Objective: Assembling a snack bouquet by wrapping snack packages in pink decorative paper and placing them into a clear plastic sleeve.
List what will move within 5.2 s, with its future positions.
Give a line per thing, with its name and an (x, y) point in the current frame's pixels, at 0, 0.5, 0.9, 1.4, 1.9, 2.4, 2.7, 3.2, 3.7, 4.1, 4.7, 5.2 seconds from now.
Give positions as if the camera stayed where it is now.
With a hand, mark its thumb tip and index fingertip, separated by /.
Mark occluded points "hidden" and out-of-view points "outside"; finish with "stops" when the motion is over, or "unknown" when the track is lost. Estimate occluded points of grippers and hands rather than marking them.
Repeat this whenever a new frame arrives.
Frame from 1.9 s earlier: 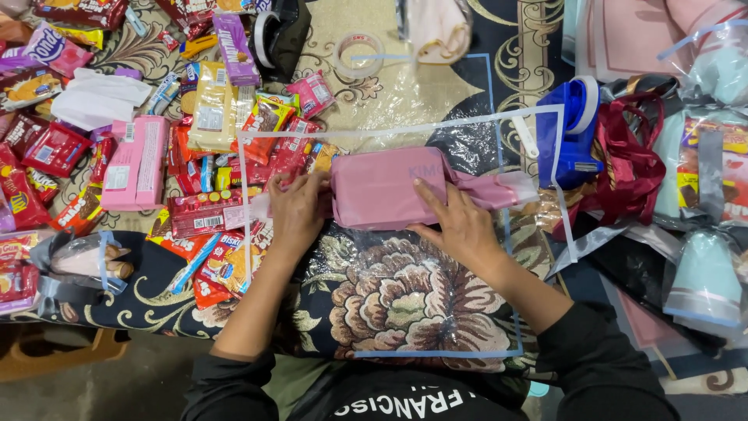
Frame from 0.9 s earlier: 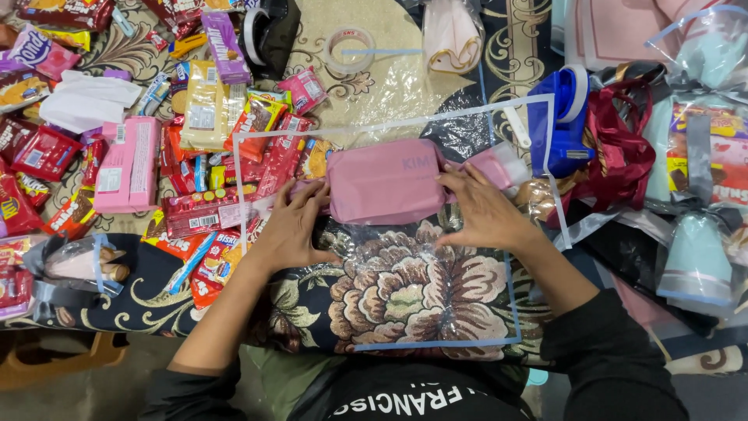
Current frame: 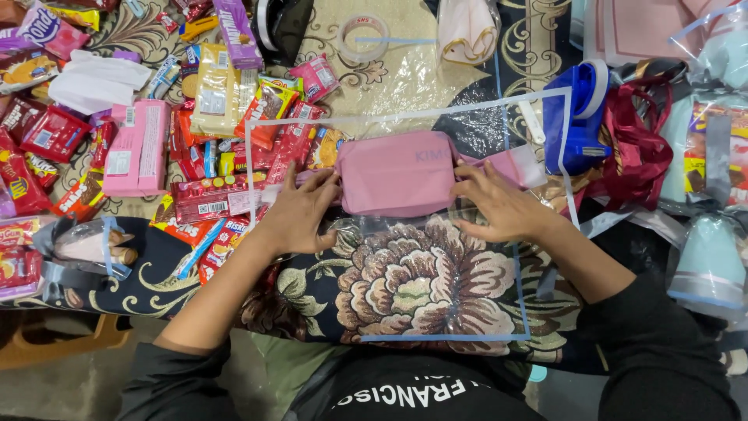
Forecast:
left hand: (332, 238)/(337, 197) (335, 209)/(329, 210) (329, 209)/(334, 173) (410, 235)/(401, 195) (409, 232)/(404, 195) (409, 232)/(405, 196) (404, 249)/(402, 226) (405, 265)/(399, 243) (404, 266)/(397, 243) (402, 265)/(397, 242) (392, 214)/(388, 214) (385, 204)/(384, 190)
right hand: (460, 227)/(452, 197) (460, 194)/(468, 201) (458, 192)/(463, 204) (461, 198)/(461, 193) (385, 126)/(388, 117) (360, 143)/(377, 144) (359, 159)/(366, 131) (397, 220)/(366, 161) (405, 220)/(373, 161) (406, 225)/(372, 162) (429, 243)/(441, 212) (455, 200)/(467, 203)

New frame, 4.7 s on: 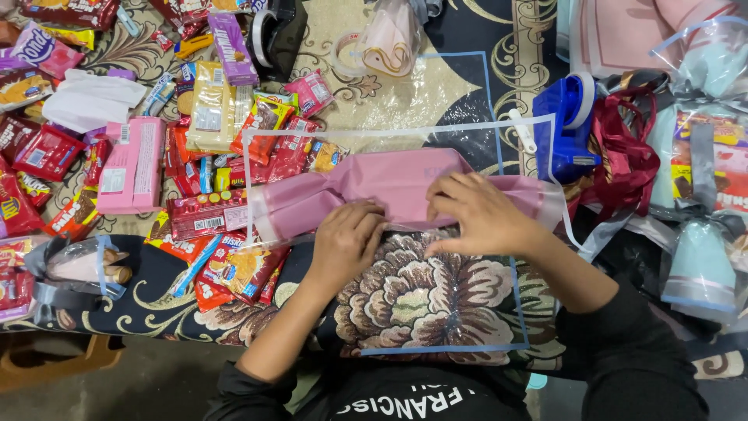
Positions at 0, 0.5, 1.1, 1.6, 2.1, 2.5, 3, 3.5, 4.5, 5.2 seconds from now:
left hand: (387, 225)/(383, 225) (380, 216)/(378, 201) (413, 254)/(416, 219) (416, 251)/(413, 219) (407, 228)/(408, 215) (391, 209)/(404, 196) (376, 191)/(378, 178) (363, 145)/(376, 141) (374, 155)/(380, 134) (380, 264)/(383, 261)
right hand: (425, 253)/(435, 222) (449, 210)/(461, 212) (459, 203)/(475, 204) (424, 144)/(424, 140) (405, 142)/(406, 143) (404, 166)/(401, 156) (416, 145)/(413, 139) (420, 247)/(395, 172) (416, 253)/(394, 179) (421, 242)/(417, 227)

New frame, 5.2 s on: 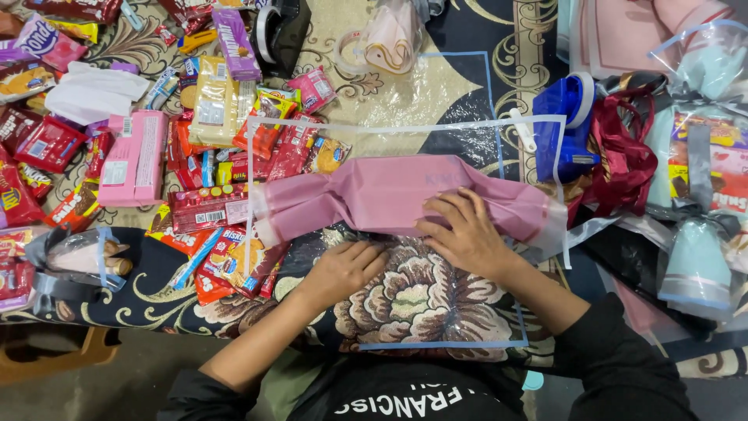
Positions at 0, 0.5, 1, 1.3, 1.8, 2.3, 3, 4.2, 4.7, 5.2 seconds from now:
left hand: (382, 259)/(385, 256) (381, 233)/(379, 231) (383, 224)/(384, 216) (383, 221)/(387, 218) (414, 259)/(421, 229) (404, 250)/(415, 220) (403, 229)/(412, 222) (385, 186)/(384, 155) (400, 193)/(400, 159) (406, 189)/(405, 154)
right hand: (422, 238)/(419, 222) (436, 228)/(445, 227) (454, 206)/(463, 209) (444, 224)/(454, 220) (449, 217)/(462, 217) (406, 127)/(406, 110) (416, 160)/(403, 160) (417, 229)/(417, 165) (424, 229)/(423, 167) (426, 227)/(427, 169)

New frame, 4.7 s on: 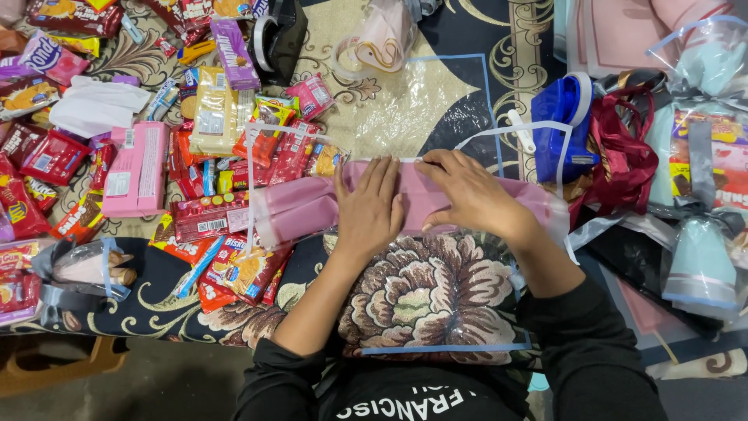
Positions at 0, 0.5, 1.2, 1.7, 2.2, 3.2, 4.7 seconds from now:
piece of clear tape: hidden hidden hidden (588, 124) (596, 169) (589, 177) (421, 123)
left hand: (399, 196)/(398, 162) (405, 191)/(403, 157) (403, 188)/(398, 156) (403, 188)/(398, 156) (404, 187)/(400, 156) (403, 185)/(399, 154) (401, 186)/(382, 143)
right hand: (424, 231)/(421, 169) (425, 229)/(425, 171) (613, 107)/(613, 114) (592, 123)/(592, 134) (596, 212)/(604, 170) (620, 227)/(591, 176) (432, 130)/(424, 115)

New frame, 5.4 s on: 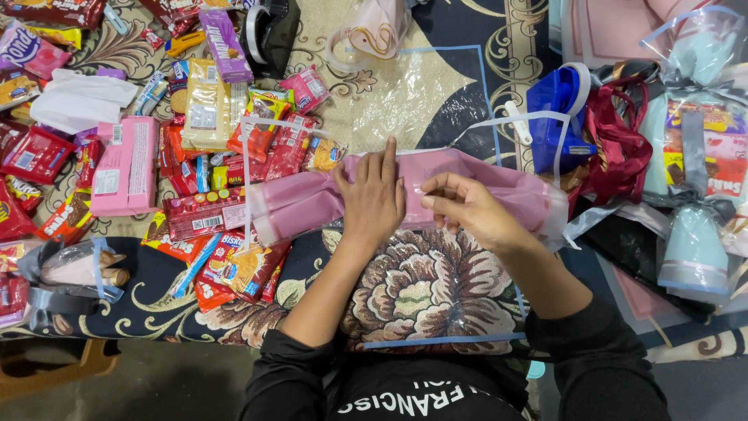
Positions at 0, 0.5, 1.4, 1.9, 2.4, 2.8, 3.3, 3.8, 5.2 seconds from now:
piece of clear tape: (418, 191) (418, 218) hidden hidden hidden hidden hidden hidden hidden
left hand: (399, 180)/(391, 139) (400, 177)/(397, 147) (399, 180)/(409, 152) (412, 153)/(411, 152) (416, 156)/(418, 156) (380, 221)/(386, 195) (324, 232)/(338, 150) (330, 214)/(341, 182) (337, 220)/(341, 184)
right hand: (431, 202)/(424, 191) (424, 214)/(435, 209) (419, 227)/(427, 231) (409, 227)/(412, 208) (412, 226)/(414, 210) (480, 187)/(486, 143) (466, 229)/(457, 143) (464, 242)/(473, 159) (460, 224)/(466, 176)

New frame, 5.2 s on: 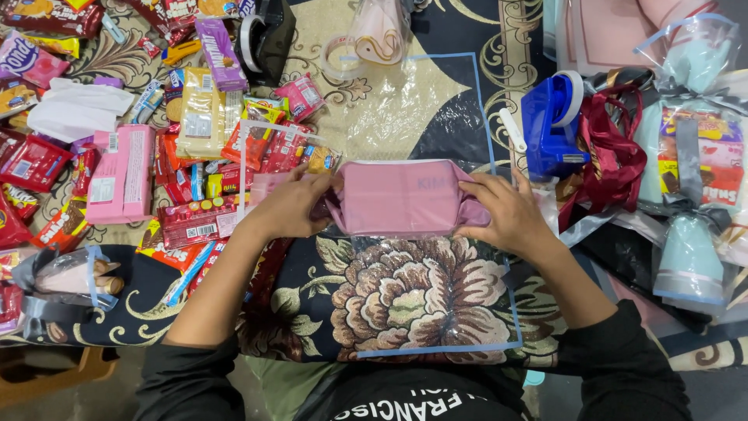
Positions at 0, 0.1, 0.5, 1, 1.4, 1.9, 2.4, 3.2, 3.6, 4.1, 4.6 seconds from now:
left hand: (332, 228)/(336, 192) (335, 228)/(339, 194) (329, 234)/(341, 196) (334, 228)/(345, 201) (325, 222)/(341, 211) (343, 208)/(332, 198) (323, 212)/(332, 210) (328, 192)/(328, 169) (330, 187)/(335, 185) (329, 222)/(336, 198) (324, 192)/(329, 181)
right hand: (456, 232)/(462, 185) (452, 237)/(454, 191) (451, 236)/(460, 197) (450, 234)/(456, 195) (476, 235)/(469, 206) (462, 206)/(464, 180) (458, 205)/(460, 197) (456, 201)/(462, 201) (461, 201)/(462, 206) (459, 240)/(452, 204) (467, 204)/(469, 201)

